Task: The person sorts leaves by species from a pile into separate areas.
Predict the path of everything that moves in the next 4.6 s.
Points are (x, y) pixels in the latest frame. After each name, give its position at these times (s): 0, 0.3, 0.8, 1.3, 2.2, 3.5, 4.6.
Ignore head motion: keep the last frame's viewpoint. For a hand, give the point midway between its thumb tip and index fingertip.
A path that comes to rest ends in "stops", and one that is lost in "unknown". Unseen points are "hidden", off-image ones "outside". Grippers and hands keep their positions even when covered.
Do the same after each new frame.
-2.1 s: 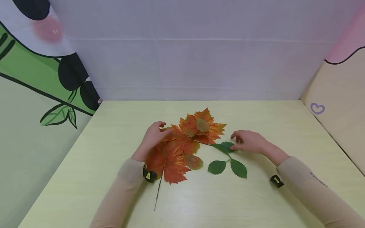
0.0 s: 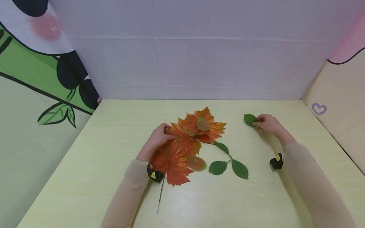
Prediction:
small green oval leaf: (250, 120) (258, 115) (268, 112) (273, 111) stops
right hand: (248, 123) (255, 119) (266, 115) (270, 113) (272, 114) (227, 124) (200, 128)

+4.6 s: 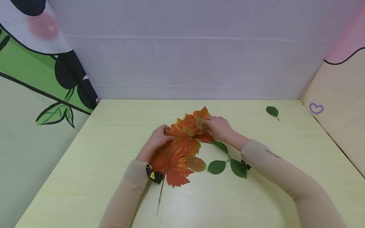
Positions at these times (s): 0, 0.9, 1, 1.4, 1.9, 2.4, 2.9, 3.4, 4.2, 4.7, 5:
small orange oval leaf: (201, 124) (213, 119) (215, 119) (225, 118) (237, 117) (254, 116) (269, 120) (281, 123) (286, 126) stops
right hand: (199, 128) (209, 120) (211, 120) (221, 119) (236, 118) (253, 117) (266, 119) (279, 122) (285, 125) (274, 123) (257, 127)

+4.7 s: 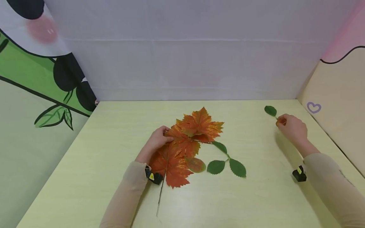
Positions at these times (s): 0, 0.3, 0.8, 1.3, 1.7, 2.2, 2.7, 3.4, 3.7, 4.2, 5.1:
folded green leaf: (220, 147) (220, 147) (220, 147) (219, 146) (217, 146) (219, 146) (229, 135) (248, 118) (252, 114) (256, 112) (260, 110)
right hand: (273, 122) (256, 126) (229, 138) (216, 146) (214, 148) (217, 147) (227, 135) (246, 119) (250, 115) (255, 114) (258, 113)

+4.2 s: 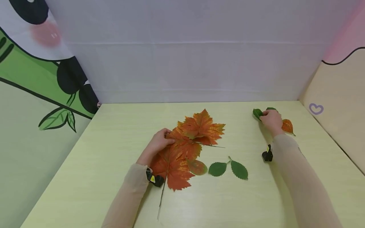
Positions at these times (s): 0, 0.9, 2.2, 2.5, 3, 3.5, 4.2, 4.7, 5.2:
right hand: (256, 115) (259, 114) (243, 134) (235, 147) (225, 159) (215, 168) (215, 172) (215, 172) (215, 162)

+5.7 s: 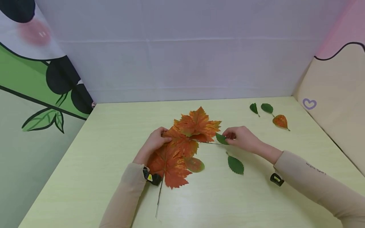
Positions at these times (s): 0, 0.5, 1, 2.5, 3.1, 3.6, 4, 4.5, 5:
round serrated green leaf: (222, 139) (236, 119) (241, 114) (246, 109) stops
larger serrated green leaf: (236, 165) (236, 165) (236, 165) (236, 165) (236, 165) (236, 165) (236, 165) (234, 167) (227, 169)
right hand: (220, 138) (235, 120) (240, 115) (245, 113) (240, 128) (235, 145) (231, 157) (228, 167) (225, 168)

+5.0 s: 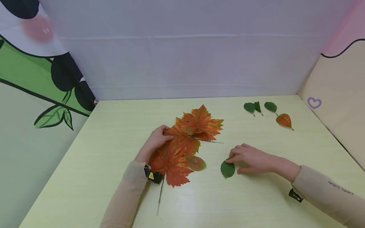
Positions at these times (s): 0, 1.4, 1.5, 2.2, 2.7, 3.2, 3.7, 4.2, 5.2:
larger serrated green leaf: (228, 168) (229, 149) (229, 147) (234, 124) (240, 111) (242, 106) stops
right hand: (226, 167) (228, 147) (228, 146) (231, 121) (237, 108) (240, 104) (240, 105) (239, 106) (207, 129)

